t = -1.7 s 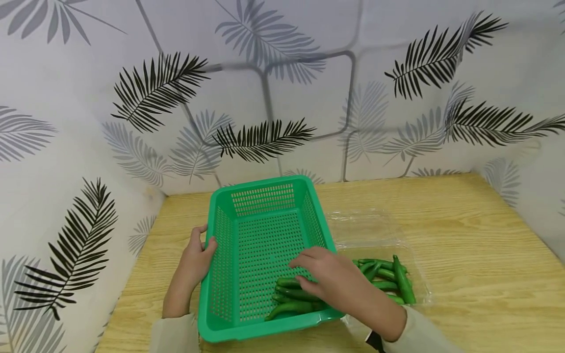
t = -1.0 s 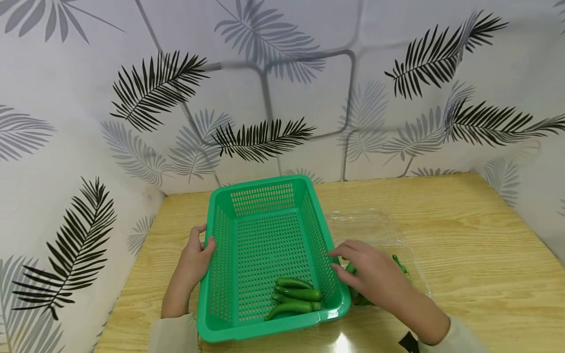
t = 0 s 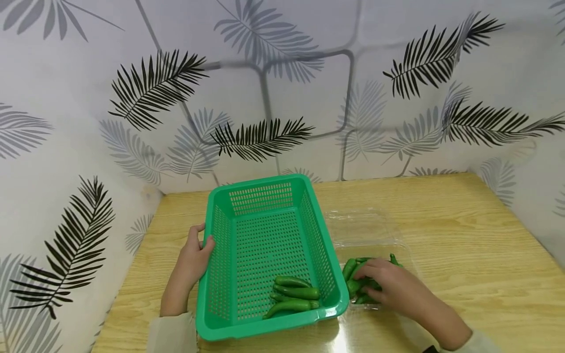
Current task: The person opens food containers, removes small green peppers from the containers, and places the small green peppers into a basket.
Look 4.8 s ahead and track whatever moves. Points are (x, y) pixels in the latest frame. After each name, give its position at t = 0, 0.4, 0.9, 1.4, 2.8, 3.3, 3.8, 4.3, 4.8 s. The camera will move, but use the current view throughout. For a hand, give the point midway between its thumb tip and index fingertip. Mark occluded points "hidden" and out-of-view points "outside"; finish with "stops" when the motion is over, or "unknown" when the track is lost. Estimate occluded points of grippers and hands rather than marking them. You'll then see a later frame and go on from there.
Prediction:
small green pepper: (360, 284) (360, 283) (359, 270) (360, 256) (304, 265) (276, 292) (265, 295) (254, 297) (256, 311)
right hand: (355, 276) (351, 276) (351, 265) (352, 252) (299, 259) (275, 283) (267, 289) (258, 293) (262, 304)

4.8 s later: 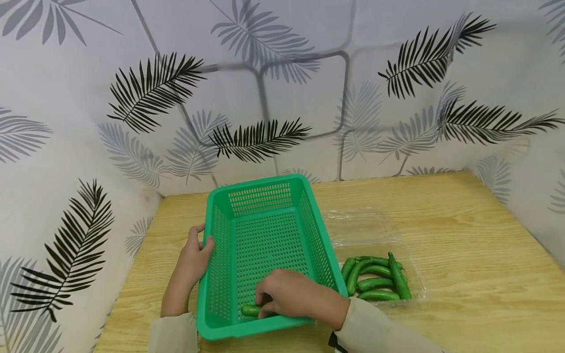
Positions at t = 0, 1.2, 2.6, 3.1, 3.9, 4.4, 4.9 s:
small green pepper: (398, 277) (398, 277) (398, 277) (396, 268) (391, 266) (385, 261) (368, 251)
right hand: (262, 303) (271, 270) (373, 253) (383, 264) (388, 270) (378, 258) (362, 247)

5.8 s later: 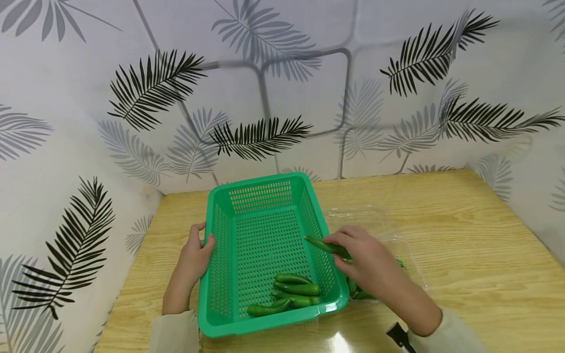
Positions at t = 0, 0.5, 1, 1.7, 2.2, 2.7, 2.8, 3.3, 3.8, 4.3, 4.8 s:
small green pepper: (330, 248) (308, 254) (286, 271) (270, 285) (258, 291) (250, 297) (249, 297) (250, 304) (257, 300) stops
right hand: (327, 244) (307, 250) (290, 265) (275, 278) (265, 281) (260, 286) (258, 286) (257, 290) (254, 285) (255, 274) (275, 263)

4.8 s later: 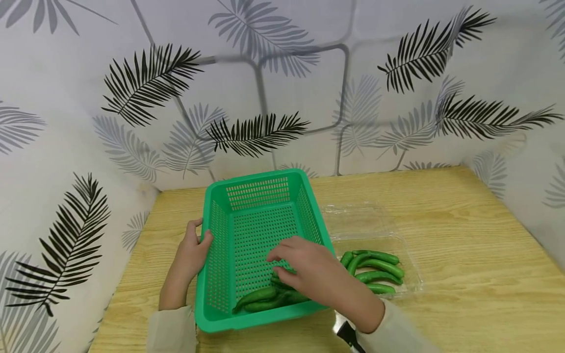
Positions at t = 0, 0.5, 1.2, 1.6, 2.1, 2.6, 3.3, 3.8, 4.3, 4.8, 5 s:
small green pepper: (379, 255) (379, 255) (379, 255) (379, 255) (379, 255) (379, 255) (366, 252) (366, 252) (369, 255) (370, 250) (364, 243)
right hand: (272, 260) (293, 250) (333, 242) (351, 248) (365, 254) (370, 253) (369, 257) (369, 257) (374, 255) (372, 249) (367, 244)

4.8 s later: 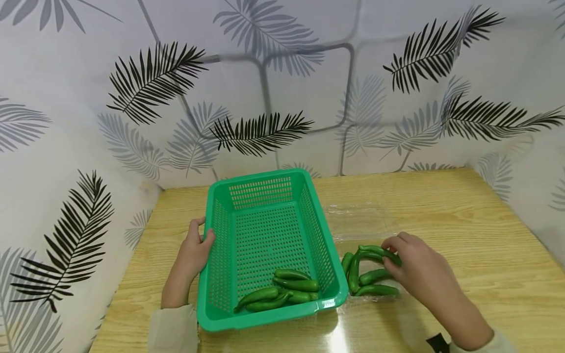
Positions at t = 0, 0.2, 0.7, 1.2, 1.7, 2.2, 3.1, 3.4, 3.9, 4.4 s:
small green pepper: (380, 252) (376, 246) (347, 241) (316, 248) (296, 251) (276, 262) (248, 273) (244, 279) (244, 282) (242, 293)
right hand: (376, 251) (371, 245) (343, 239) (316, 245) (299, 249) (282, 258) (259, 263) (256, 266) (257, 270) (257, 277)

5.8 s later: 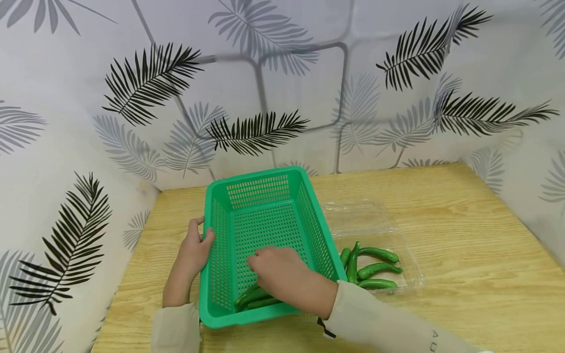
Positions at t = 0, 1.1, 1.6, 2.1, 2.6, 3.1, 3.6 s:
right hand: (260, 265) (310, 247) (330, 243) (355, 250) (365, 260) stops

